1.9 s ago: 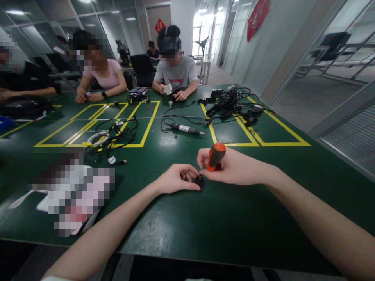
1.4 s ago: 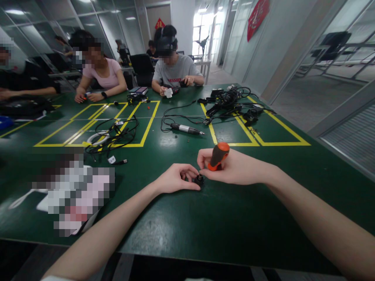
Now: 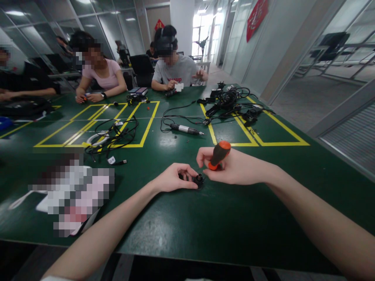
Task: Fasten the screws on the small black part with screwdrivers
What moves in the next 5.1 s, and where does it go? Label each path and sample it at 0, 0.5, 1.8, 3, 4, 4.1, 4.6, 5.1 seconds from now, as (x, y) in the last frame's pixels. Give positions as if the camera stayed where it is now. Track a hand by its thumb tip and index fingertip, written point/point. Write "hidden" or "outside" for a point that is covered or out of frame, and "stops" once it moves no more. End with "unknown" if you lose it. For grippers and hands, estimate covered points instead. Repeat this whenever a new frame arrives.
right hand: (205, 177)/(204, 171) (204, 177)/(205, 172) (205, 176)/(205, 172) (206, 177)/(203, 171) (206, 173)/(219, 172) (207, 175)/(219, 174) (208, 173)/(216, 172) (208, 181)/(212, 181)

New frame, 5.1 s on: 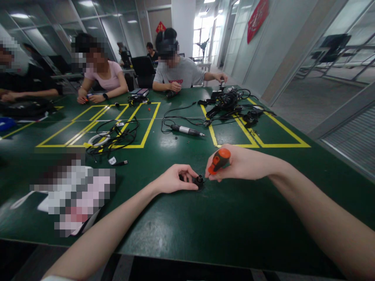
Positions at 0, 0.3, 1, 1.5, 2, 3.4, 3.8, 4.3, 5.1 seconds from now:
orange and black screwdriver: (217, 163) (216, 157) (222, 156) (223, 162) (215, 156) (212, 155) (209, 154) (213, 158) (213, 155)
right hand: (208, 182)/(212, 182) (207, 179)/(207, 178) (200, 171)/(203, 170) (204, 179)/(204, 173) (205, 177)/(203, 173) (204, 173)/(203, 172) (204, 174)/(205, 173) (205, 175)/(207, 174) (208, 175)/(206, 173)

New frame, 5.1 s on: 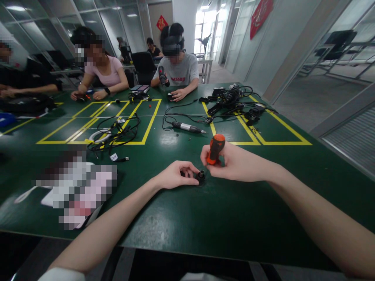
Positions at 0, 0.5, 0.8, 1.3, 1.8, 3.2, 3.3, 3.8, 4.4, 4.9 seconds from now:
orange and black screwdriver: (214, 152) (213, 154) (218, 159) (221, 158) (218, 156) (223, 157) (223, 157) (218, 155) (219, 157) (214, 153)

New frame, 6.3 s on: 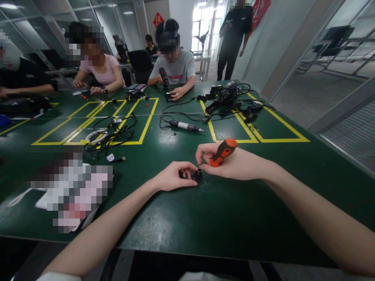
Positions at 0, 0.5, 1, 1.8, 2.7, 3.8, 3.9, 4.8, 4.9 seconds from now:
orange and black screwdriver: (220, 155) (219, 155) (218, 155) (213, 153) (212, 155) (213, 155) (214, 157) (209, 152) (206, 154)
right hand: (201, 171)/(202, 167) (200, 170)/(202, 168) (202, 172)/(203, 168) (202, 172)/(203, 171) (207, 175)/(207, 170) (201, 174)/(203, 168) (202, 174)/(204, 169) (198, 168)/(203, 167) (199, 168)/(200, 169)

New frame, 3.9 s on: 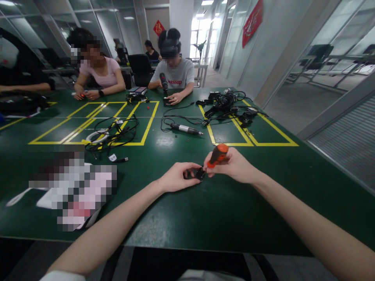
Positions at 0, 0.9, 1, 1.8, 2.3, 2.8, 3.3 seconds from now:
orange and black screwdriver: (216, 158) (211, 153) (207, 155) (208, 153) (211, 158) (194, 146) (196, 150)
left hand: (200, 183)/(202, 171) (203, 185)/(205, 176) (203, 185)/(204, 173) (217, 144)/(225, 140) (230, 141)/(220, 152) (206, 132)/(202, 137) (212, 138)/(207, 138)
right hand: (204, 174)/(205, 170) (201, 168)/(204, 168) (201, 168)/(201, 169) (203, 163)/(198, 167) (199, 183)/(195, 177) (195, 180)/(192, 175) (195, 178)/(189, 169)

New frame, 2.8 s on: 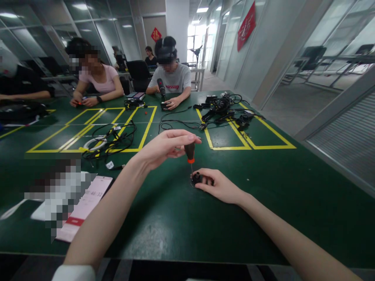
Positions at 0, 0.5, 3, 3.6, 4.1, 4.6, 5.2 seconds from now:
left hand: (201, 138)/(198, 143) (207, 145)/(202, 144) (200, 126)/(200, 138) (202, 127)/(201, 138) (196, 125)/(197, 140) (206, 143)/(205, 146) (213, 144)/(197, 146)

